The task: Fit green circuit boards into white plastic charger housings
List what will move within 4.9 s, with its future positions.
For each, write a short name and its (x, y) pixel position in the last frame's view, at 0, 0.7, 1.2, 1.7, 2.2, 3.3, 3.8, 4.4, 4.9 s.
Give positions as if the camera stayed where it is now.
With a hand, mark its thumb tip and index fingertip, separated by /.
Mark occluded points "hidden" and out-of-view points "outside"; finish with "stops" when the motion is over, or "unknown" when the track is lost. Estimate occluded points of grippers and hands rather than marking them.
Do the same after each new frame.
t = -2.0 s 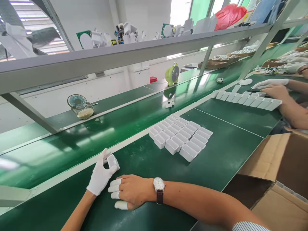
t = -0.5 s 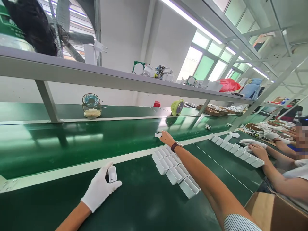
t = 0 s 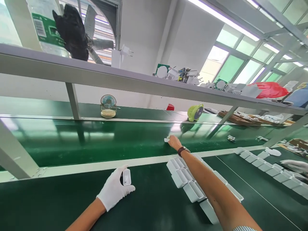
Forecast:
white plastic charger housing: (127, 177) (125, 177) (120, 186) (118, 193) (119, 198) (119, 200) (120, 200) (123, 198) (122, 202)
green circuit board with plug: (167, 140) (142, 209) (143, 202) (131, 190) (127, 198) (127, 199) (126, 199) (121, 191) (121, 194)
left hand: (130, 185)/(128, 166) (131, 185)/(127, 166) (123, 196)/(121, 174) (120, 203)/(120, 178) (122, 204)/(123, 183) (122, 202)/(124, 186) (124, 202)/(127, 189) (121, 196)/(122, 190) (123, 196)/(125, 191)
right hand: (165, 139)/(166, 137) (160, 211)/(153, 199) (150, 207)/(143, 189) (140, 196)/(136, 179) (137, 204)/(132, 183) (135, 205)/(131, 186) (132, 207)/(129, 185) (133, 201)/(125, 190) (130, 206)/(122, 196)

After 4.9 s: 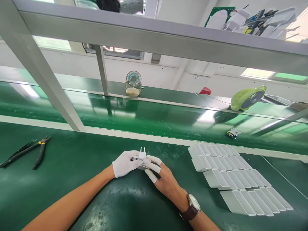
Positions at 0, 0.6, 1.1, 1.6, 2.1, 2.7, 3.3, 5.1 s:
white plastic charger housing: (142, 164) (131, 162) (133, 164) (134, 163) (143, 162) (139, 165) (147, 166) (43, 111)
green circuit board with plug: (142, 158) (127, 158) (130, 159) (133, 158) (144, 151) (135, 154) (148, 162) (33, 107)
white plastic charger housing: (193, 151) (193, 151) (193, 151) (193, 151) (193, 151) (193, 151) (193, 151) (173, 149)
left hand: (143, 160)/(145, 157) (141, 165)/(143, 147) (142, 157)/(143, 149) (139, 154)/(142, 149) (143, 162)/(141, 146) (149, 173)/(147, 155) (143, 166)/(142, 159) (181, 162)/(182, 161)
right hand: (149, 169)/(143, 159) (147, 167)/(139, 160) (147, 168)/(144, 158) (147, 168)/(141, 161) (151, 161)/(148, 156) (151, 159)/(145, 158) (157, 160)/(153, 154) unknown

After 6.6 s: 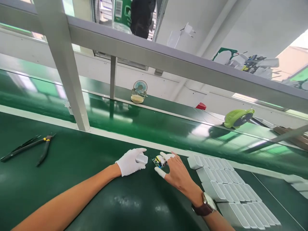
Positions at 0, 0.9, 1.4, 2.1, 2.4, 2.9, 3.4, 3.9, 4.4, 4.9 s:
white plastic charger housing: (141, 158) (140, 159) (140, 165) (143, 174) (143, 175) (145, 175) (144, 176) (144, 176) (149, 174) (147, 175)
green circuit board with plug: (159, 162) (171, 174) (168, 170) (163, 174) (165, 175) (164, 175) (163, 174) (163, 174) (159, 177) (150, 167)
left hand: (143, 167)/(145, 150) (145, 168)/(141, 147) (143, 174)/(144, 155) (145, 176)/(150, 163) (147, 177)/(152, 164) (149, 177)/(156, 164) (149, 180)/(154, 164) (148, 179)/(154, 164) (148, 179)/(151, 168) (146, 166)/(151, 161)
right hand: (157, 165)/(159, 154) (172, 178)/(162, 166) (168, 178)/(165, 160) (164, 185)/(162, 167) (165, 184)/(161, 166) (164, 183)/(160, 166) (164, 184)/(160, 166) (163, 183)/(160, 165) (162, 180)/(160, 166) (154, 181)/(149, 171)

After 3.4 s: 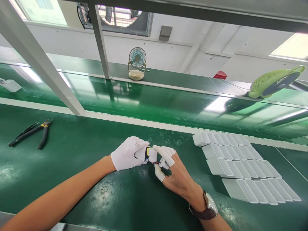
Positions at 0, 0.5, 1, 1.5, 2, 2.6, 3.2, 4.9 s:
green circuit board with plug: (151, 155) (150, 154) (149, 157) (143, 146) (144, 144) (140, 149) (139, 148) (139, 146)
left hand: (145, 158)/(149, 143) (145, 157)/(149, 143) (145, 157)/(147, 147) (141, 145)/(148, 140) (135, 140)/(140, 134) (138, 143)/(141, 142) (138, 141)/(137, 146) (142, 147)/(142, 142)
right hand: (160, 162)/(154, 145) (159, 161)/(154, 144) (157, 158)/(156, 145) (150, 159)/(143, 150) (150, 154)/(143, 149) (147, 156)/(141, 147) (146, 156)/(138, 147) (155, 150)/(150, 143)

